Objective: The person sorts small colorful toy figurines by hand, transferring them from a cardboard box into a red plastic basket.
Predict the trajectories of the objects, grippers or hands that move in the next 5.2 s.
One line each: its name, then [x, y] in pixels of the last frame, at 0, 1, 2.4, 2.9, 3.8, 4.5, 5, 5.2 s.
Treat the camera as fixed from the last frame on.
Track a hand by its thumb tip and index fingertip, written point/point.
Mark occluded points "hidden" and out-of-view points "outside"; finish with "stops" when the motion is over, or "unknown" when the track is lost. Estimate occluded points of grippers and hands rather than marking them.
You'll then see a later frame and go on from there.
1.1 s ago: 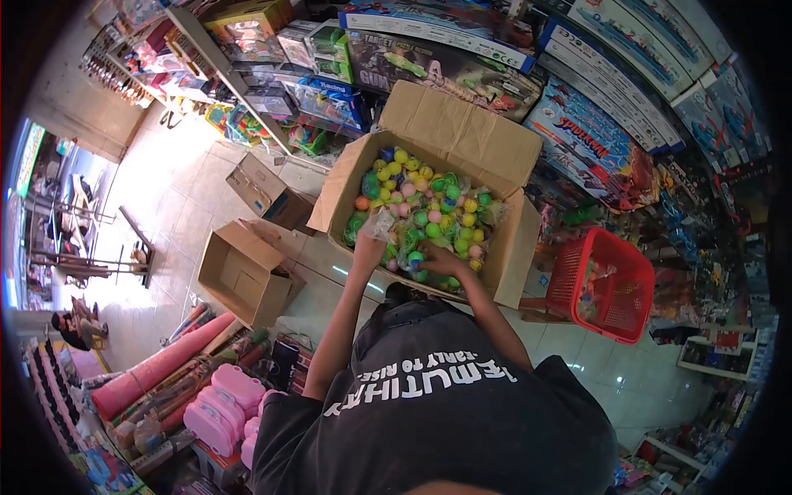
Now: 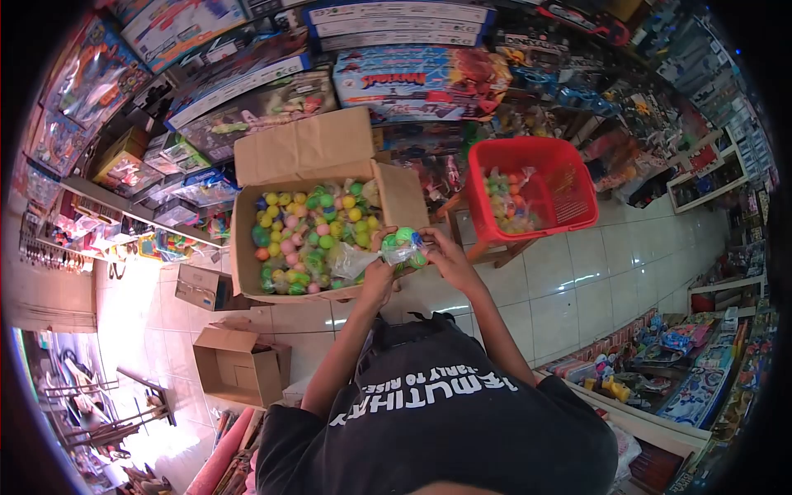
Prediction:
clear bag of green and blue toy balls: [396, 250] [550, 238] [514, 196] [516, 194] [530, 187] [520, 190] stops
left hand: [403, 255]/[395, 232] [557, 231]/[556, 226] [529, 170]/[518, 175] [527, 174]/[519, 176] [537, 196]/[538, 186] [524, 198]/[524, 189] stops
right hand: [421, 252]/[420, 236] [570, 247]/[573, 236] [525, 205]/[524, 200] [532, 201]/[528, 191] [534, 181]/[535, 184] [521, 188]/[520, 183] [526, 193]/[524, 187] [526, 201]/[524, 196]

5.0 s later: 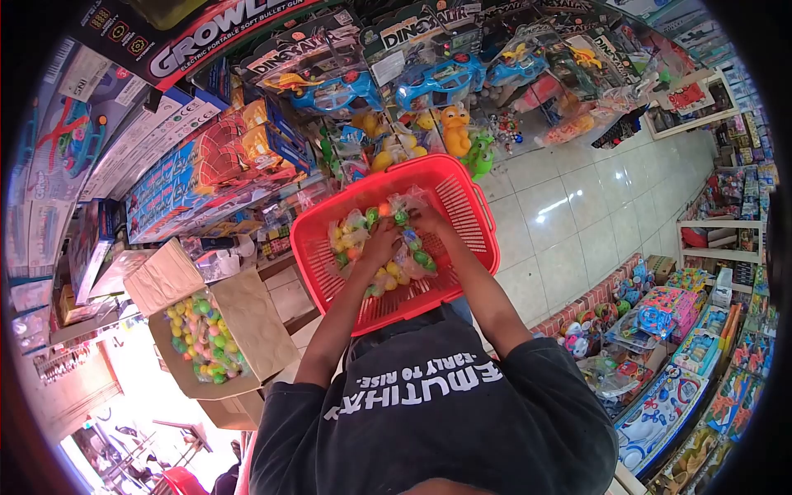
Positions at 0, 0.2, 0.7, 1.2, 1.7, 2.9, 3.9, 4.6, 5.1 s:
left hand: [399, 242]/[402, 229] [399, 244]/[403, 231] [399, 250]/[397, 234] [400, 337]/[412, 338] [382, 352]/[380, 346] [319, 362]/[318, 357] [222, 407]/[225, 400] [223, 365]/[223, 354] [222, 365]/[222, 351]
right hand: [406, 225]/[407, 213] [411, 232]/[411, 222] [418, 241]/[416, 231] [443, 322]/[437, 321] [425, 358]/[426, 356] [367, 397]/[369, 396] [269, 407]/[270, 403] [243, 356]/[244, 349] [238, 359]/[240, 351]

